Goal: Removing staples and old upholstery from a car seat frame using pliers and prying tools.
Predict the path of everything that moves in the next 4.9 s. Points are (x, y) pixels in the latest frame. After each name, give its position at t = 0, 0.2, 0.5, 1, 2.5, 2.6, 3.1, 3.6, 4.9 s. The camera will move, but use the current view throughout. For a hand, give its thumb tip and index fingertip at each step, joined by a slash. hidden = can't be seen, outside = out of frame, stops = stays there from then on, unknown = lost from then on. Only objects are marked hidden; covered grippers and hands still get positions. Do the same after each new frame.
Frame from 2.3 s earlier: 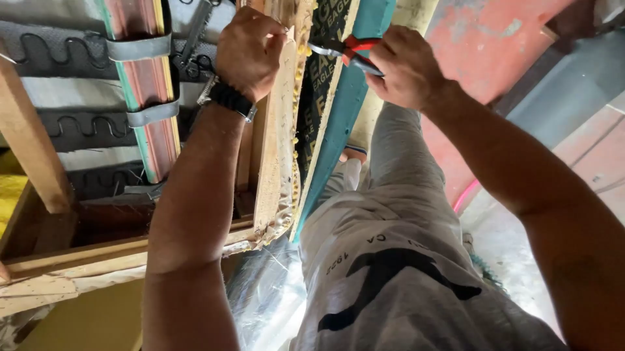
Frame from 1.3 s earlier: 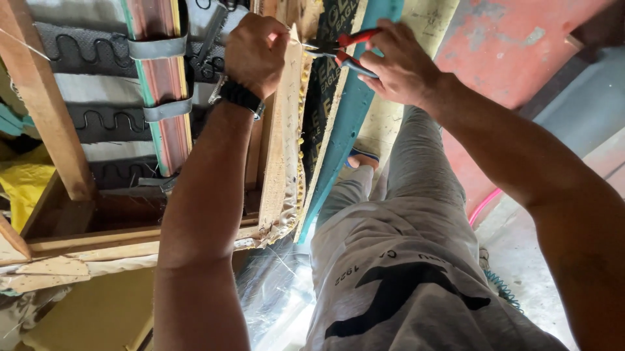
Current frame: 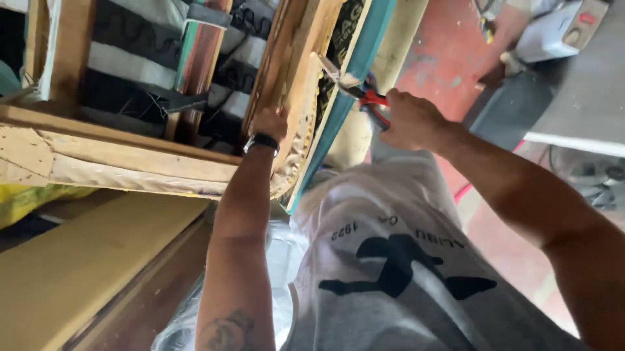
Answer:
red and black pliers: (367, 98) (368, 101) (380, 115) (397, 72) hidden (333, 67) (296, 191) (267, 199) (261, 217)
beige upholstery fabric strip: (291, 161) (289, 154) (290, 156) (286, 163) (172, 216) (190, 195) (183, 163) (188, 165) hidden
left hand: (286, 116)/(283, 112) (303, 107)/(323, 111) (327, 65)/(338, 85) (312, 83)/(305, 58) (270, 288)/(264, 260) (264, 266)/(258, 239) (250, 190)/(248, 178) (261, 204)/(255, 199) (199, 205)/(206, 191)
right hand: (384, 135)/(393, 108) (394, 130)/(395, 102) (394, 145)/(405, 117) (402, 89)/(409, 76) (326, 53)/(339, 40) (330, 77)/(344, 66) (296, 206)/(302, 188) (265, 218)/(280, 201) (256, 230)/(268, 232)

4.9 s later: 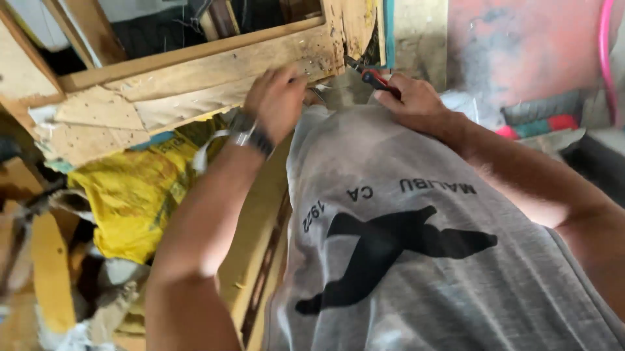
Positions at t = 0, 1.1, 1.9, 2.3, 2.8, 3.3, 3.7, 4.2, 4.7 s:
red and black pliers: (374, 78) (322, 103) (327, 105) (329, 107) (364, 113) (326, 100) (322, 97) (311, 103) (332, 121)
left hand: (305, 106)/(302, 87) (301, 47)/(298, 56) (290, 39)/(292, 42) (303, 34)/(298, 40) (322, 61)/(314, 63) (315, 53)/(307, 53) (322, 60)/(306, 63) (260, 86)/(266, 43) (311, 45)/(311, 56)
right hand: (376, 94)/(390, 93) (330, 108)/(324, 122) unknown

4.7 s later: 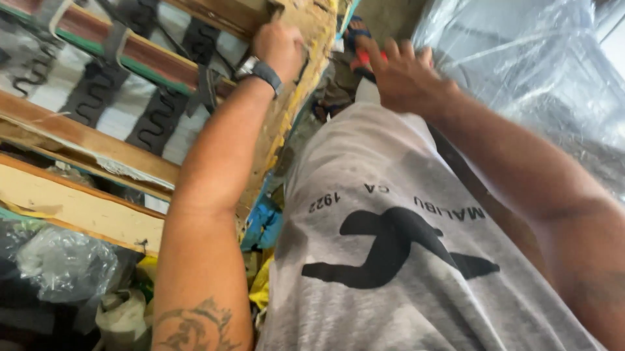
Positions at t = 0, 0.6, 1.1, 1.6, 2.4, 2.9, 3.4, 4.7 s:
red and black pliers: (362, 64) (316, 28) (311, 38) (331, 51) (408, 83) (344, 51) (324, 30) (359, 99)
left hand: (294, 43)/(302, 51) (290, 45)/(295, 58) (292, 52)/(298, 57) (300, 106)/(272, 63) (305, 70)/(298, 52) (298, 60)/(297, 65) (291, 55)/(291, 66) (297, 65)/(299, 71)
right hand: (388, 84)/(365, 50) (350, 2)/(310, 4) (331, 3)/(296, 20) (363, 63)/(341, 52) (431, 108)/(402, 72) (367, 55)/(345, 26) (325, 19)/(319, 7) (380, 121)/(355, 99)

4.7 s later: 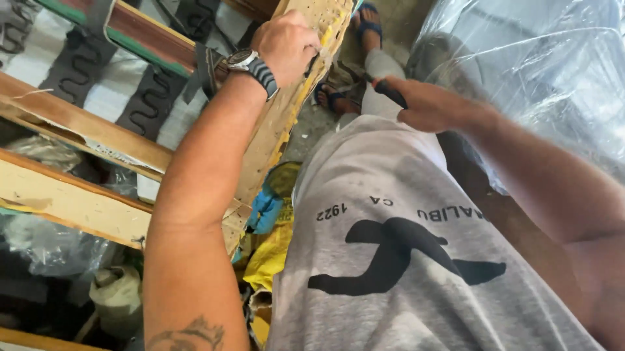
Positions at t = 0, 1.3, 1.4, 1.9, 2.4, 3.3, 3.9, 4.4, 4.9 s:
red and black pliers: (385, 88) (451, 123) (435, 135) (347, 78) (332, 76) (351, 62) (349, 71) (338, 56) (321, 50)
left hand: (317, 42)/(318, 50) (320, 101)/(271, 39) (330, 71)/(296, 36) (298, 41)/(312, 51) (286, 147)/(243, 78) (327, 66)/(315, 52) (286, 62)/(290, 68) (289, 60)/(285, 80) (275, 68)/(279, 82)
right hand: (405, 114)/(379, 87) (473, 167)/(474, 129) (455, 178)/(443, 130) (370, 106)/(355, 59) (355, 107)/(349, 77) (368, 80)/(342, 48) (379, 91)/(354, 51) (379, 61)/(333, 29) (358, 14)/(311, 26)

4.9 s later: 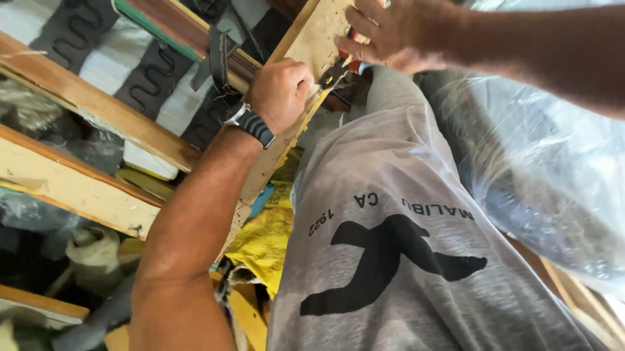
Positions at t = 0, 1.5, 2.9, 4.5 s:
red and black pliers: (348, 62) (361, 74) (354, 97) (351, 118)
left hand: (299, 76)/(301, 90) (307, 66)/(314, 77) (298, 72)/(294, 81) (282, 154)/(236, 86)
right hand: (391, 34)/(340, 36) (385, 80)/(360, 53) (368, 121)/(349, 92) (361, 130)/(353, 100)

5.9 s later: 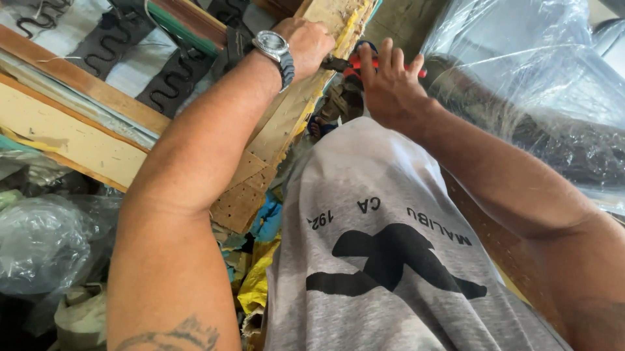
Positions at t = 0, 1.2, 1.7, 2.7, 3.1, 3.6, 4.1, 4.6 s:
red and black pliers: (355, 65) (392, 101) (391, 87) (360, 62) (340, 90) (340, 106) (366, 65) (354, 28)
left hand: (316, 47)/(324, 48) (310, 123)/(275, 55) (321, 52)/(320, 57) (316, 52)/(313, 59) (312, 55)/(310, 66) (280, 79)/(282, 86) (308, 63)/(301, 77) (302, 58)/(297, 80)
right hand: (372, 82)/(364, 46) (421, 131)/(407, 116) (419, 113)/(399, 91) (389, 78)/(365, 41) (370, 119)/(355, 112) (384, 127)/(334, 103) (373, 80)/(362, 70) (382, 41)/(378, 28)

